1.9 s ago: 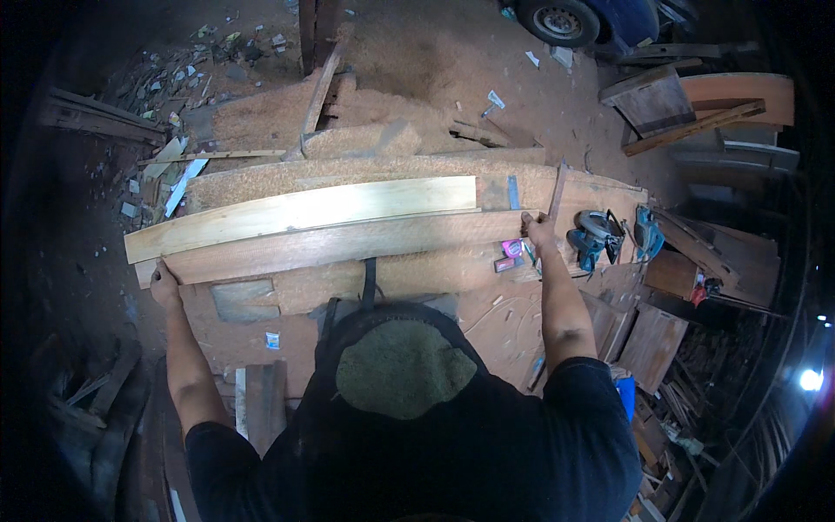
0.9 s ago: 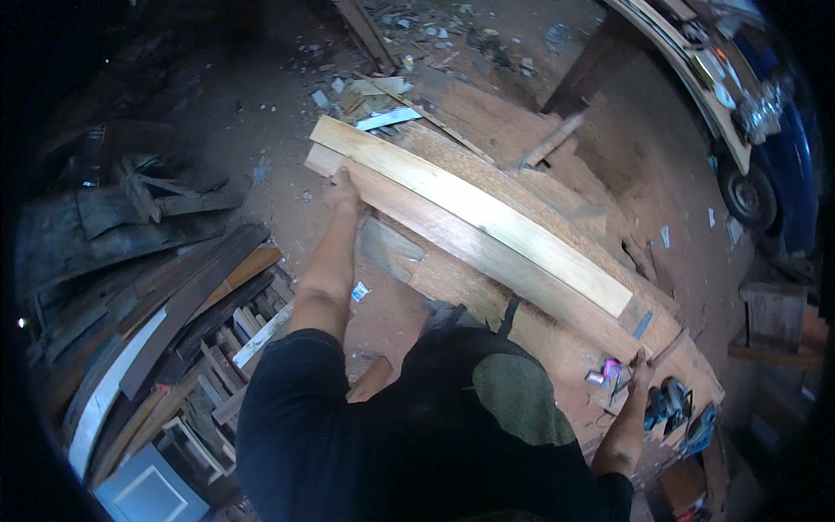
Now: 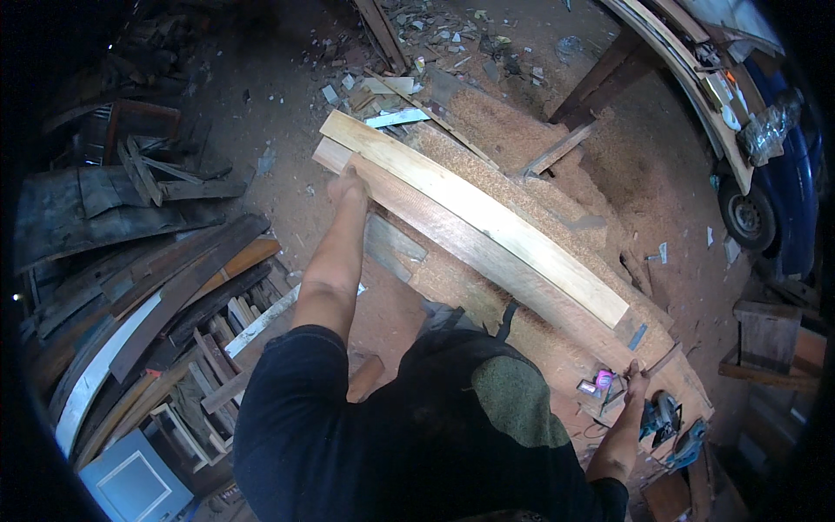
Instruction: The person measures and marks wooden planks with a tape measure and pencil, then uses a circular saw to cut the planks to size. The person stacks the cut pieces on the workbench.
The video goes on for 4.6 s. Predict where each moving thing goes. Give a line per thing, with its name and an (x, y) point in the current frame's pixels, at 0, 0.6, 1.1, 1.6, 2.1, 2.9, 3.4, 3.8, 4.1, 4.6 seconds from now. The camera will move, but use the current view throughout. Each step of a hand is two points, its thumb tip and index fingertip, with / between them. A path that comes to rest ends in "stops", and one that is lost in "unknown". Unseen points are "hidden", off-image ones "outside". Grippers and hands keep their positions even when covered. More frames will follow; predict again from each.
pinkish-brown wooden plank: (480, 253) (482, 253) (480, 254) (478, 257) (493, 270) (494, 253) stops
pink tape measure with yellow blade: (604, 380) (604, 380) (604, 380) (604, 380) (604, 380) (598, 372) (543, 360) (528, 333) (556, 379) (558, 317)
left hand: (353, 168)/(353, 178) (367, 148)/(349, 157) (369, 150)/(352, 156) (355, 149)/(348, 162) (346, 150)/(342, 163) (339, 165)/(328, 158) (530, 339)/(524, 330) (522, 302)/(520, 298) (346, 165)/(349, 165) (411, 193)/(403, 187)
right hand: (634, 357)/(633, 362) (632, 359)/(632, 363) (642, 355)/(632, 368) (637, 356)/(645, 371) (637, 357)/(634, 366) (581, 378)/(602, 367) (545, 362)/(539, 352) (526, 324)/(526, 320) (554, 358)/(552, 354) (553, 309)/(554, 305)

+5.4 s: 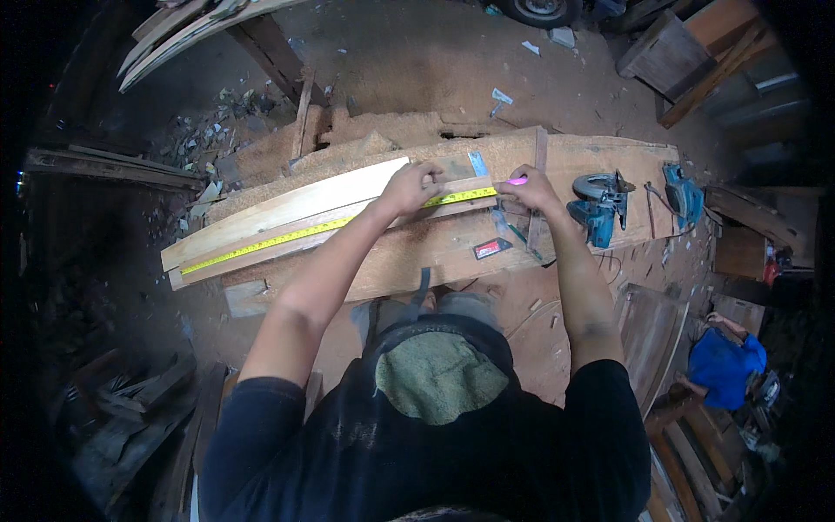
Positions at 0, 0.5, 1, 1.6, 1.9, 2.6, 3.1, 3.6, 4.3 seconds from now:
green carpenter pencil: (519, 235) (519, 235) (510, 231) (538, 221) (521, 229) (533, 224) (516, 228) (513, 226) (508, 222)
left hand: (441, 189)/(436, 172) (485, 193)/(485, 183) stops
right hand: (498, 188)/(516, 181) (497, 177)/(511, 172) (518, 241)/(518, 239) (540, 221)/(538, 216) (509, 220)/(510, 219) (534, 218)/(533, 204) (507, 208)/(496, 206) (491, 209)/(494, 204) (488, 204)/(492, 203)

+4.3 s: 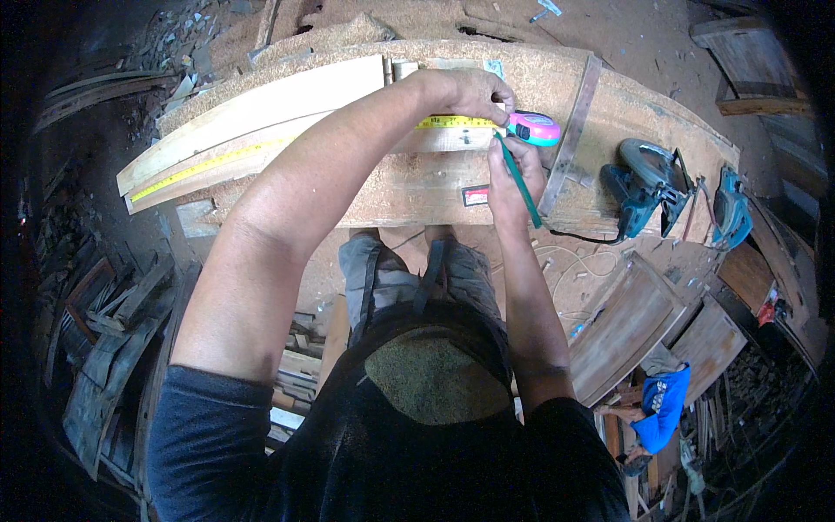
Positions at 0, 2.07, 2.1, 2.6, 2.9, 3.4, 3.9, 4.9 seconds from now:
pink tape measure with yellow blade: (532, 128) (516, 132) (500, 133) (333, 239) (355, 212) (397, 171) (385, 179) (385, 179)
green carpenter pencil: (518, 180) (569, 130) (553, 131) (500, 175) (506, 171) (537, 212) (535, 183) (507, 168)
metal try square with red-labelled handle: (478, 196) (478, 196) (478, 196) (478, 196) (476, 199) (511, 231) (477, 191) (446, 164)
left hand: (504, 127)/(504, 119) (481, 147)/(501, 106) (477, 162)/(498, 111) (356, 264)/(340, 221) (371, 233)/(357, 197) (405, 198)/(403, 160) (450, 136)/(450, 95) (432, 181)/(475, 126)
right hand: (495, 145)/(503, 143) (512, 131)/(524, 118) (503, 135)/(518, 119) (480, 192)/(515, 182) (480, 195)/(516, 186) (506, 219)/(515, 213) (497, 181)/(498, 171) (473, 163)/(473, 160)

